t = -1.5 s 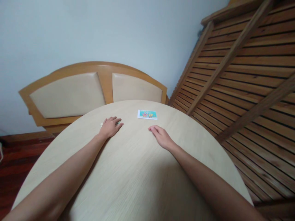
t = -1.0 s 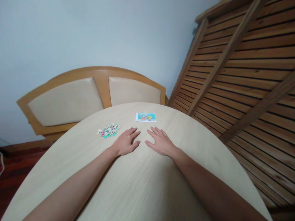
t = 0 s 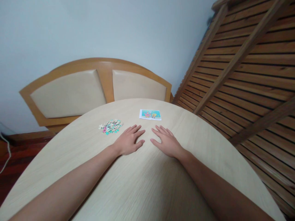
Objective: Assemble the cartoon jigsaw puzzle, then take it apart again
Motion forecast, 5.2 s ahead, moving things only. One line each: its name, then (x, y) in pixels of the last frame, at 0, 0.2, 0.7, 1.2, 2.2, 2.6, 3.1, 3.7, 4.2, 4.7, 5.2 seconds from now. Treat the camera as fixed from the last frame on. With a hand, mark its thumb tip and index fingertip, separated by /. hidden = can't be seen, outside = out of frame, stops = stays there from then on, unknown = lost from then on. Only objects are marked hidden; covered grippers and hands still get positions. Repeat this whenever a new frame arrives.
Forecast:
pile of colorful jigsaw pieces: (111, 127) (111, 127) (113, 125) (132, 132) (146, 144) (145, 142) (146, 144) (145, 144) stops
left hand: (144, 141)/(144, 131) (135, 132)/(135, 124) (124, 124)/(118, 118) (137, 134)/(136, 126) (149, 147)/(154, 135) (141, 138)/(145, 134) (144, 141)/(149, 138) (142, 138)/(146, 136) (140, 134)/(143, 132) (135, 131)/(137, 129) (136, 132)/(136, 132)

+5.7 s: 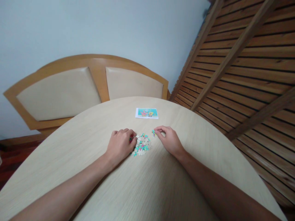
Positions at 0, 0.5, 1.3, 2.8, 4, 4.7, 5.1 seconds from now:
left hand: (135, 138)/(134, 139) (133, 131)/(134, 131) (128, 130)/(129, 132) (132, 131)/(134, 132) (138, 138)/(140, 137) (145, 142)/(144, 143) (145, 144)/(145, 140)
right hand: (156, 131)/(154, 132) (155, 134)/(152, 132) (148, 143)/(146, 140) (148, 144)/(145, 142) (151, 138)/(149, 139) (145, 143)/(146, 143) (152, 139)/(152, 141)

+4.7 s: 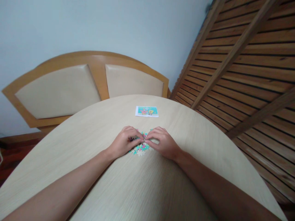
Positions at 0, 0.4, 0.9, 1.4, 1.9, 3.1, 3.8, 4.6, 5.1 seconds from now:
left hand: (145, 140)/(144, 141) (145, 142)/(145, 138) (142, 142)/(144, 139) (139, 135)/(141, 135) (137, 133)/(139, 131) (142, 138)/(142, 140) (144, 141)/(144, 142) (141, 143)/(141, 141) (139, 133)/(138, 135)
right hand: (145, 141)/(145, 141) (152, 138)/(152, 139) (156, 136)/(155, 137) (156, 137)/(154, 138) (149, 140)/(148, 138) (160, 129)/(160, 130) (155, 133)/(154, 134) (151, 144)/(152, 141) (151, 139)/(151, 137)

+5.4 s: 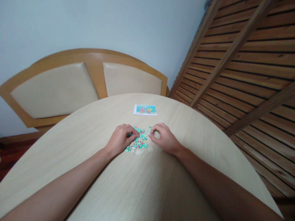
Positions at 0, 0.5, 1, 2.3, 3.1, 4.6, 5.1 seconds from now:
left hand: (139, 135)/(139, 137) (134, 132)/(136, 128) (133, 131)/(135, 131) (131, 139)/(129, 141) (139, 135)/(137, 137) (127, 142)/(128, 145) (128, 144)/(128, 144)
right hand: (150, 135)/(151, 135) (149, 138)/(150, 139) (149, 138)/(149, 139) (150, 140)/(151, 141) (144, 138)/(145, 139) (140, 151)/(139, 148) (142, 147)/(143, 149)

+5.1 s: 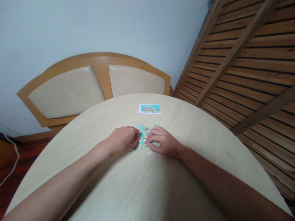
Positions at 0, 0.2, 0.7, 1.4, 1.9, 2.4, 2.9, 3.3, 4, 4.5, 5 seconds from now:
left hand: (135, 141)/(134, 141) (133, 143)/(133, 144) (136, 140)/(141, 138) (135, 137)/(137, 138) (138, 146)/(138, 144) (139, 149)/(138, 145) (140, 143)/(141, 141) (141, 147)/(141, 145) (145, 148)/(143, 145) (147, 139)/(143, 128) (141, 136)/(143, 123)
right hand: (148, 144)/(148, 146) (150, 136)/(150, 139) (149, 139)/(150, 139) (148, 149)/(151, 149) (148, 147)/(148, 147) (149, 140)/(147, 141) (156, 130)/(152, 128) (159, 128)/(154, 127) (152, 133)/(152, 127) (148, 144)/(147, 127) (150, 139)/(149, 126)

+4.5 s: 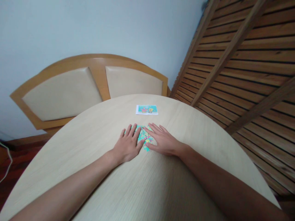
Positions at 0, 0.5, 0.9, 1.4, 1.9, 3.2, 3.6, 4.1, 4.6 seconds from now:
pile of colorful jigsaw pieces: (144, 137) (143, 135) (144, 133) (146, 131) (146, 130) (147, 129) (144, 129) (145, 128) (143, 130)
left hand: (144, 140)/(141, 128) (138, 136)/(140, 124) (142, 141)/(140, 124) (144, 144)/(150, 133) (142, 138)/(142, 128) (138, 132)/(135, 124) (143, 133)/(139, 121) (138, 132)/(138, 122) (137, 134)/(137, 127)
right hand: (146, 144)/(144, 128) (147, 140)/(146, 126) (150, 136)/(150, 125) (148, 142)/(147, 125) (149, 138)/(154, 123) (153, 138)/(157, 121) (142, 141)/(147, 121) (148, 140)/(152, 119) (151, 137)/(147, 127)

